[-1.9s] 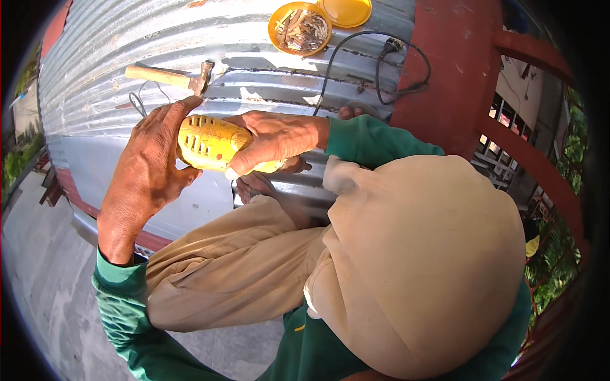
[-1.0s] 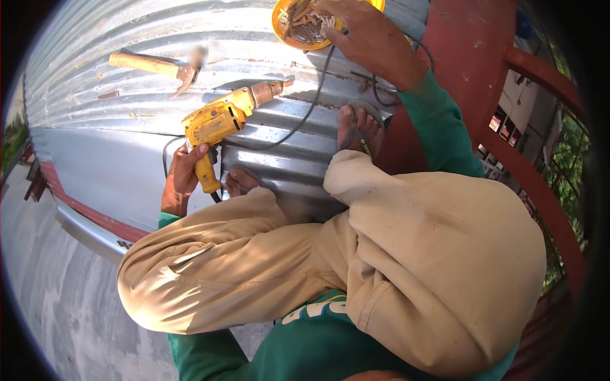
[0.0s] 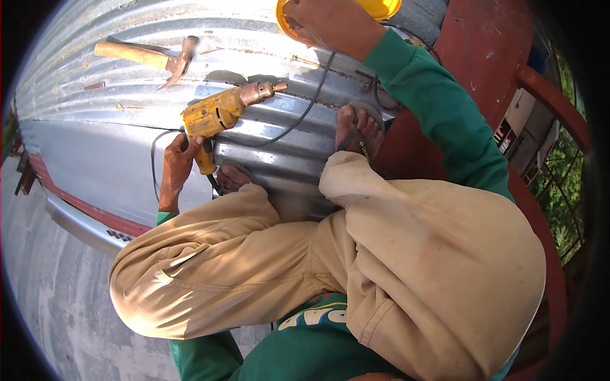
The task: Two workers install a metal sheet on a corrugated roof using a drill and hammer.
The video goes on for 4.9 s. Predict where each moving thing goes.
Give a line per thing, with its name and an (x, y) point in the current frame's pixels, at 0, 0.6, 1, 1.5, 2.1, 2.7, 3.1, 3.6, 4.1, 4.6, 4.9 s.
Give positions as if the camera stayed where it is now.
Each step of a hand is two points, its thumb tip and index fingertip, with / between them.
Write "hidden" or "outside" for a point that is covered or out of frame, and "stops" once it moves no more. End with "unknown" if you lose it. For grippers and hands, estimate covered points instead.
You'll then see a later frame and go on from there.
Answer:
thin metal drill bit: hidden hidden hidden hidden (347, 13) (341, 40) (328, 46) (330, 49) (324, 88) (303, 104) (310, 105)
left hand: (201, 137)/(200, 137) (201, 135)/(198, 137) (200, 135)/(198, 137) (200, 134)/(198, 137) (200, 132)/(197, 140) (198, 136)/(190, 134) (201, 140)/(192, 133) (201, 139)/(193, 133) (182, 130)/(163, 119) (185, 118)/(172, 85) (235, 125)/(234, 78)
right hand: (302, 22)/(298, 13) (299, 18)/(295, 6) (297, 18)/(297, 10) (296, 17)/(299, 11) outside (352, 36)/(338, 21) (339, 43)/(328, 29) (338, 50)/(330, 35) (328, 84)/(317, 77) (307, 101)/(296, 98) (312, 110)/(309, 101)

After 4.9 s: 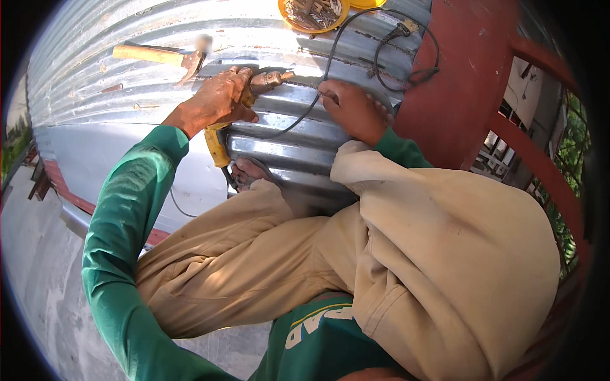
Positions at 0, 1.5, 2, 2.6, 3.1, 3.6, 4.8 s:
yellow corded electric drill: (232, 105) (172, 138) (220, 143) (240, 140) (247, 134) (237, 156) (243, 147)
metal chuck key: hidden hidden hidden hidden (305, 57) (271, 68) (229, 118)
metal socket driver bit: (288, 74) (96, 114) (163, 122) (200, 116) (206, 84) (205, 92) (199, 121)
left hand: (250, 115)/(248, 72) (155, 105)/(150, 111) (214, 122)/(206, 121) (240, 123)/(231, 119) (236, 106)/(232, 97) (229, 119)/(229, 111) (234, 134)/(231, 118)
right hand: (324, 97)/(320, 90) (401, 34)/(417, 21) (394, 81)/(389, 55) (407, 66)/(408, 56) (320, 62)/(315, 67) (274, 74)/(273, 64) (235, 122)/(236, 124)

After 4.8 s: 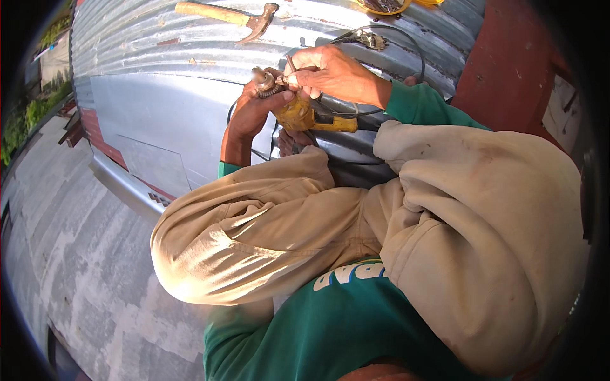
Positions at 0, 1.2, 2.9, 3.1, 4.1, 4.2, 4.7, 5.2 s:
claw hammer with wooden handle: (230, 15) (230, 15) (366, 40) (362, 61) (356, 77) (358, 57) (313, 8) outside
metal chuck key: (288, 76) (281, 71) (275, 79) (275, 84) (275, 98) (282, 90) (282, 80) (283, 78)
metal socket driver bit: (258, 73) (265, 70) (255, 76) (254, 84) (255, 91) (259, 83) (263, 75) (265, 70)
left hand: (289, 95)/(288, 80) (295, 77)/(291, 71) (290, 83)/(283, 77) (286, 89)/(280, 80) (296, 97)/(286, 87) (298, 94)/(288, 85) (296, 87)/(285, 78) (310, 88)/(301, 80)
right hand: (294, 81)/(294, 84) (288, 24)/(280, 15) (321, 11)/(335, 28) (299, 39)/(315, 51) (311, 49)/(333, 54) (318, 30)/(334, 43) outside/(275, 1) outside

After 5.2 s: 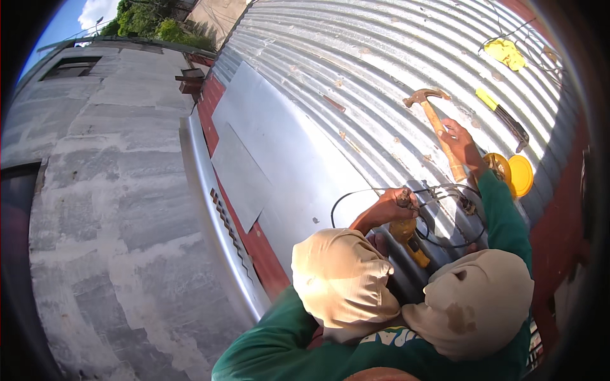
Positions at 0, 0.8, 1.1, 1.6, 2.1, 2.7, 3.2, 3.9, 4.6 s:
claw hammer with wooden handle: (437, 126) (453, 179) stops
metal chuck key: (418, 202) (419, 201) (422, 197) (423, 199) (423, 200) (422, 196) (501, 227) (514, 251) (514, 251)
metal socket driver bit: (399, 184) (404, 180) (404, 177) (407, 177) (408, 177) (408, 176) (402, 179) (409, 175) (404, 178)
left hand: (416, 214)/(415, 205) (407, 206)/(413, 192) (406, 194)/(414, 184) (409, 196)/(415, 182) (410, 202)/(416, 185) (410, 204)/(416, 184) (406, 205)/(411, 189) (414, 201)/(415, 190) (413, 203)/(413, 195)
right hand: (440, 130)/(442, 123) (415, 197)/(414, 200) (416, 200)/(422, 189) (421, 203)/(424, 186) (412, 204)/(417, 190) (419, 199)/(420, 193) (498, 225)/(497, 225) (401, 197)/(417, 188) (401, 194)/(411, 186)

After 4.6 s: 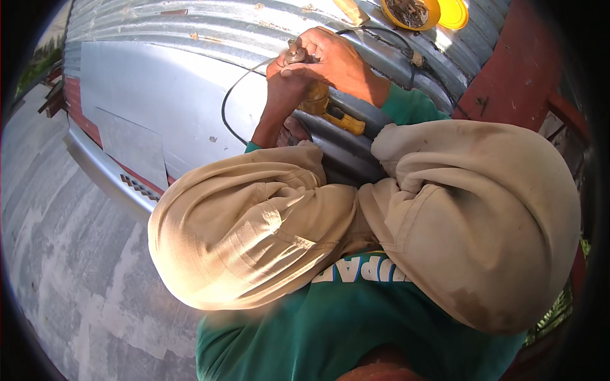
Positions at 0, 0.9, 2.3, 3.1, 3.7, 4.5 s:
left hand: (316, 70)/(313, 60) (319, 68)/(318, 59) (313, 65)/(305, 49) (311, 67)/(306, 53) stops
right hand: (293, 65)/(304, 50) (296, 67)/(295, 52) (302, 93)/(309, 54) (310, 102)/(310, 58) (301, 90)/(295, 62) (326, 123)/(323, 36)

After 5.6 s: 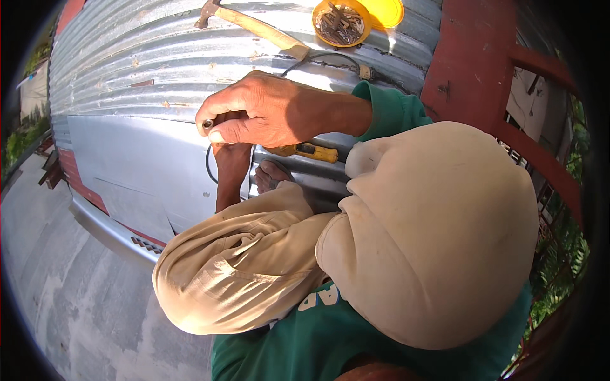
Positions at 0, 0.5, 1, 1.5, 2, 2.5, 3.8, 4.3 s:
yellow corded electric drill: (267, 141) (278, 137) stops
metal socket driver bit: (208, 124) (378, 22) (358, 20) hidden hidden hidden hidden hidden
right hand: (226, 135)/(217, 128) (385, 25)/(376, 24) (370, 15)/(359, 13) (371, 9)/(363, 6) (352, 13)/(345, 1) (349, 24)/(344, 17) (366, 19)/(369, 18) (314, 89)/(302, 77)

